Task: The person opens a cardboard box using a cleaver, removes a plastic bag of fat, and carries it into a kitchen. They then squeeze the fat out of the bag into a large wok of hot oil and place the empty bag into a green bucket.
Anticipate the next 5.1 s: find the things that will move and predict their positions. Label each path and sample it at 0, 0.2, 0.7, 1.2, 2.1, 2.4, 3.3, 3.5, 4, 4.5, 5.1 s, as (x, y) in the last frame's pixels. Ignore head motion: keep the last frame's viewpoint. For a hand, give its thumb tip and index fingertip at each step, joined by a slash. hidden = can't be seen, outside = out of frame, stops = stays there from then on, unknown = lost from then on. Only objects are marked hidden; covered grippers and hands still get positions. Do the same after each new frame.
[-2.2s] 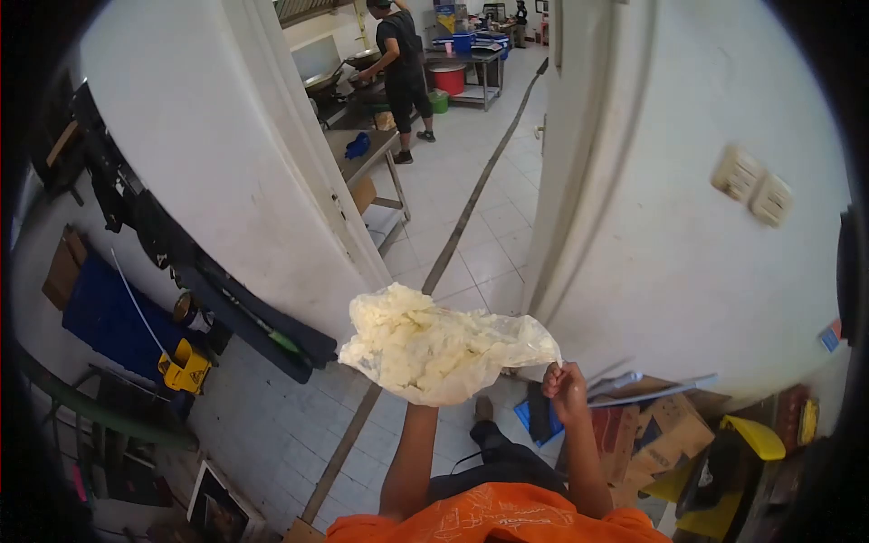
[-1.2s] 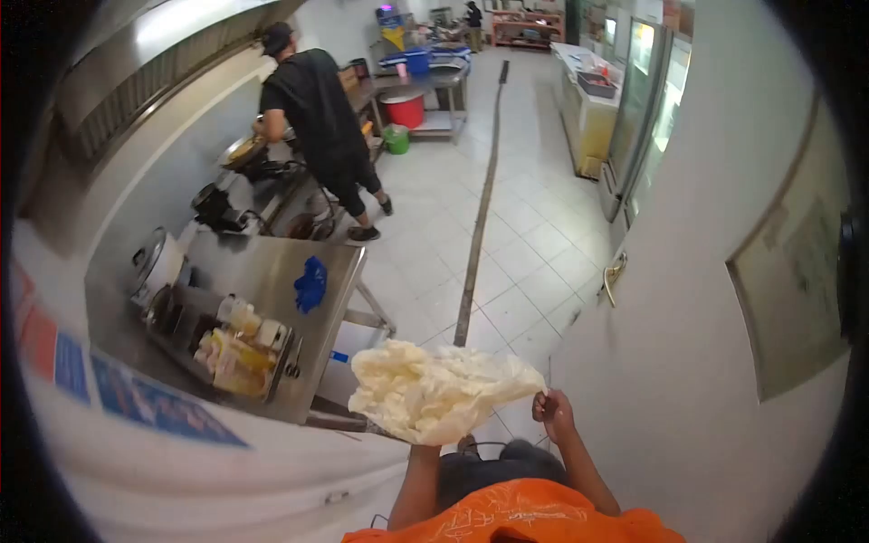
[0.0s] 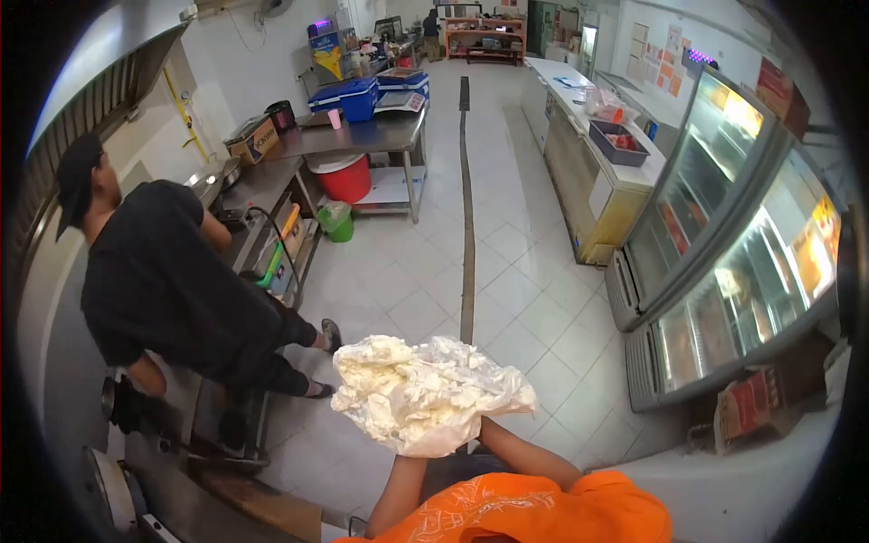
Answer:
clear plastic bag of fat: (426, 394) (414, 346) (394, 282) (373, 277) (374, 224) (287, 198) (212, 206) (216, 203) (218, 204) (226, 197) (232, 198)
right hand: (423, 393)/(419, 380) (420, 333)/(415, 325) (402, 263)/(395, 264) (378, 253)/(369, 253) (410, 220)/(401, 218) (353, 193)/(346, 186) (255, 184)/(244, 173) (255, 180)/(247, 170) (260, 180)/(258, 174) (272, 167)/(271, 161) (284, 165)/(283, 158)

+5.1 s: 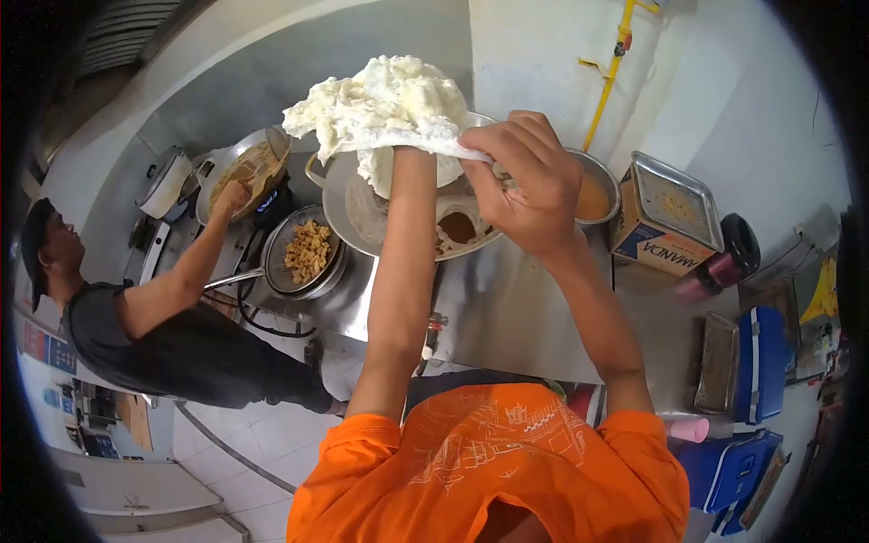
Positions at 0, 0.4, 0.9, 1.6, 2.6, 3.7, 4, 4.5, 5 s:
clear plastic bag of fat: (390, 119) (382, 116) (387, 116) (389, 138) (395, 162) (402, 156) (395, 150) (389, 151) (407, 150)
left hand: (378, 78)/(399, 64) (367, 82)/(393, 66) (366, 83)/(391, 59) (397, 105)/(410, 89) (404, 140)/(421, 133) (412, 133)/(426, 122) (416, 136)/(428, 124) (418, 133)/(429, 121) (412, 113)/(421, 103)
right hand: (476, 154)/(473, 142) (485, 145)/(483, 136) (491, 125)/(494, 113) (482, 216)/(494, 202) (526, 274)/(523, 266) (407, 226)/(403, 222) (414, 238)/(399, 239) (414, 238)/(404, 239) (437, 152)/(443, 146)

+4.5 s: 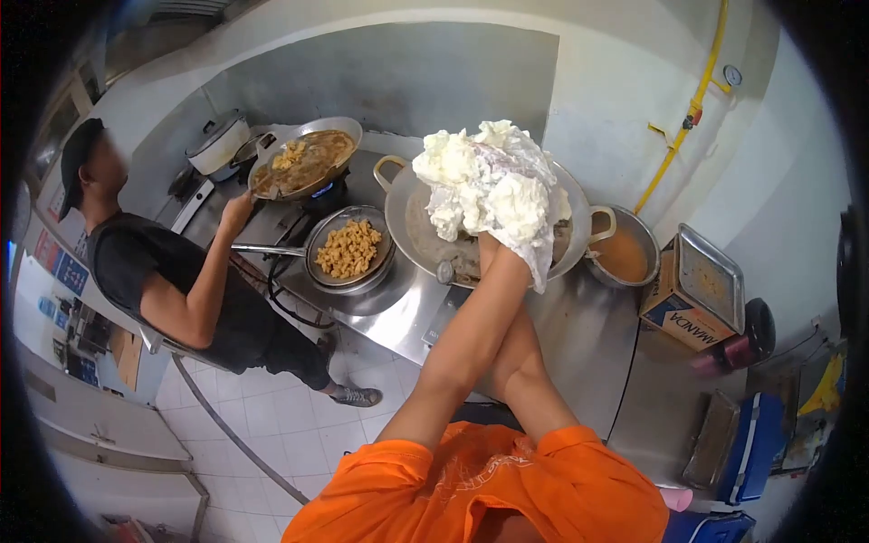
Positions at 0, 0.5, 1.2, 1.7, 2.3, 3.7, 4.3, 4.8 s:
clear plastic bag of fat: (492, 190) (496, 187) (497, 207) (499, 228) (509, 216) (520, 226) (524, 216) (531, 163)
left hand: (519, 179)/(530, 170) (515, 156)/(523, 148) (480, 153)/(487, 148) (490, 201)/(492, 202) (473, 204)/(470, 190) (377, 458)/(373, 456) (370, 465)/(369, 464) (372, 452)/(372, 451)
right hand: (502, 280)/(484, 276) (522, 195)/(525, 189) (512, 199)/(518, 172) (496, 219)/(486, 198) (493, 227)/(496, 221) (511, 201)/(513, 195) (528, 174)/(520, 166) (551, 85)/(537, 73)

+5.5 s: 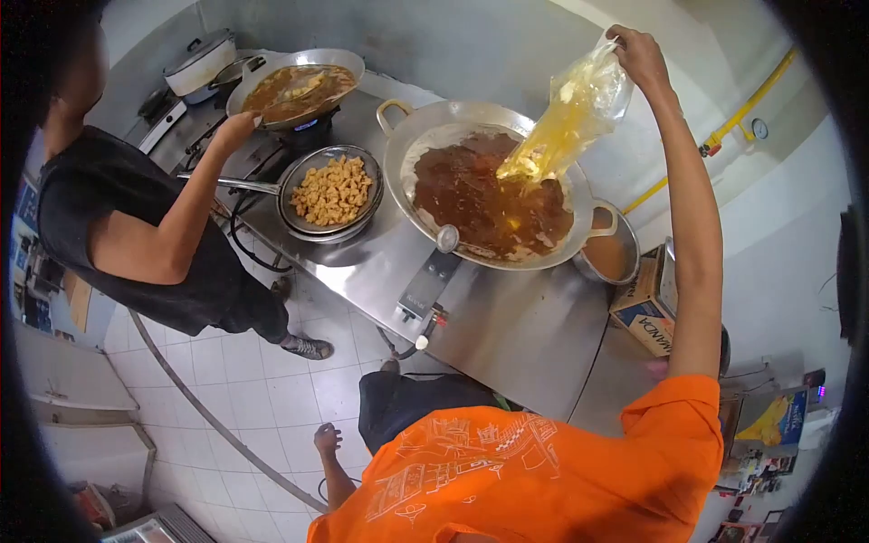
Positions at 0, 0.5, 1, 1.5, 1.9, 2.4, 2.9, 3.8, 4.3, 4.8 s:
clear plastic bag of fat: (573, 119) (579, 115) (584, 115) (586, 111) (582, 116) (568, 132) (585, 116) (592, 108) stops
right hand: (621, 41)/(610, 28) (628, 37)/(623, 29) (630, 41)/(627, 34) (632, 40)/(630, 38) (627, 45)/(623, 39) (617, 61)/(610, 55) (642, 36)/(640, 30) stops

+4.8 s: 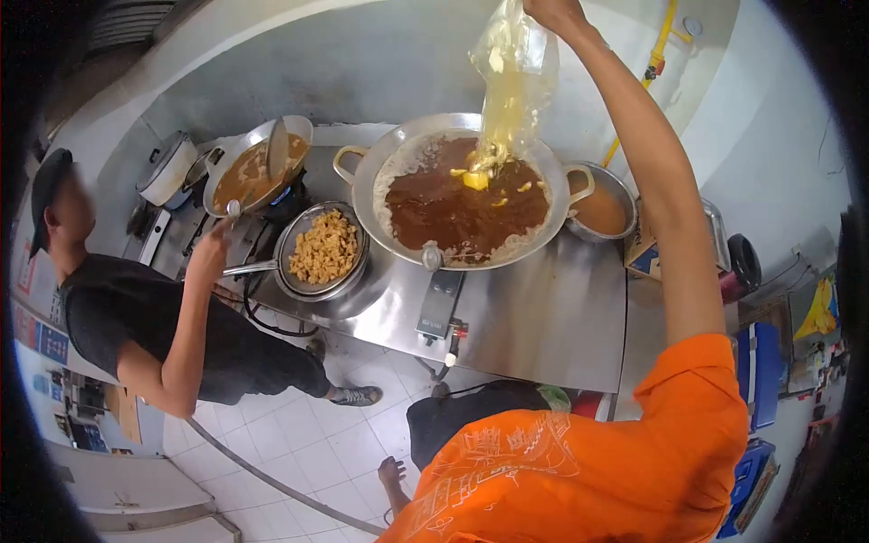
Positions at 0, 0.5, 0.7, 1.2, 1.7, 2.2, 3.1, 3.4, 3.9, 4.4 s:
clear plastic bag of fat: (512, 81) (511, 82) (510, 83) (510, 85) (508, 75) (512, 75) (509, 94) (509, 90) (496, 80) (492, 78)
left hand: (390, 455)/(391, 452) (396, 453)/(396, 452) (396, 452)/(396, 451) (400, 450)/(400, 448) (402, 449)/(403, 447) (403, 447)/(402, 445) (409, 452)/(410, 451) (405, 452)/(406, 451) (392, 443)/(395, 443) (389, 441)/(391, 440)

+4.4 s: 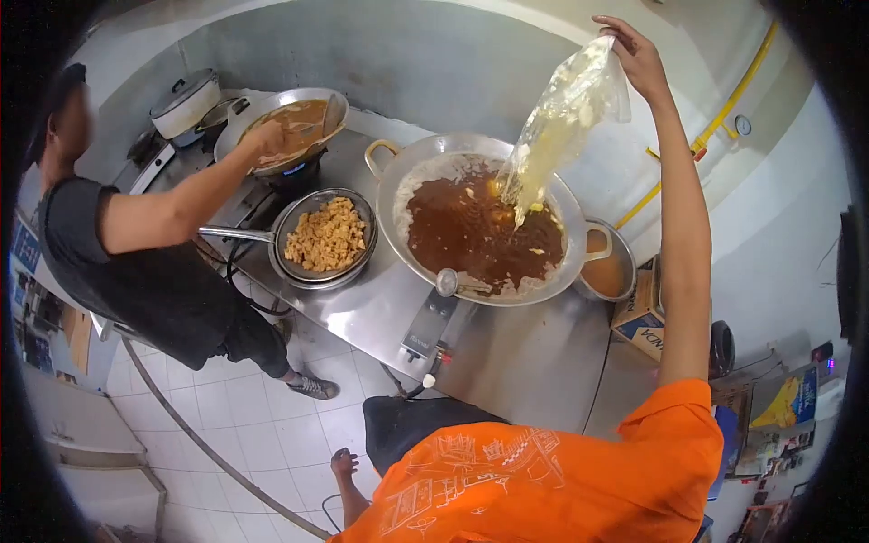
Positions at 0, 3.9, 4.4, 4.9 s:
clear plastic bag of fat: (563, 125) hidden hidden (604, 190)
green plastic bucket: (516, 436) (516, 436) (463, 432) (413, 425)

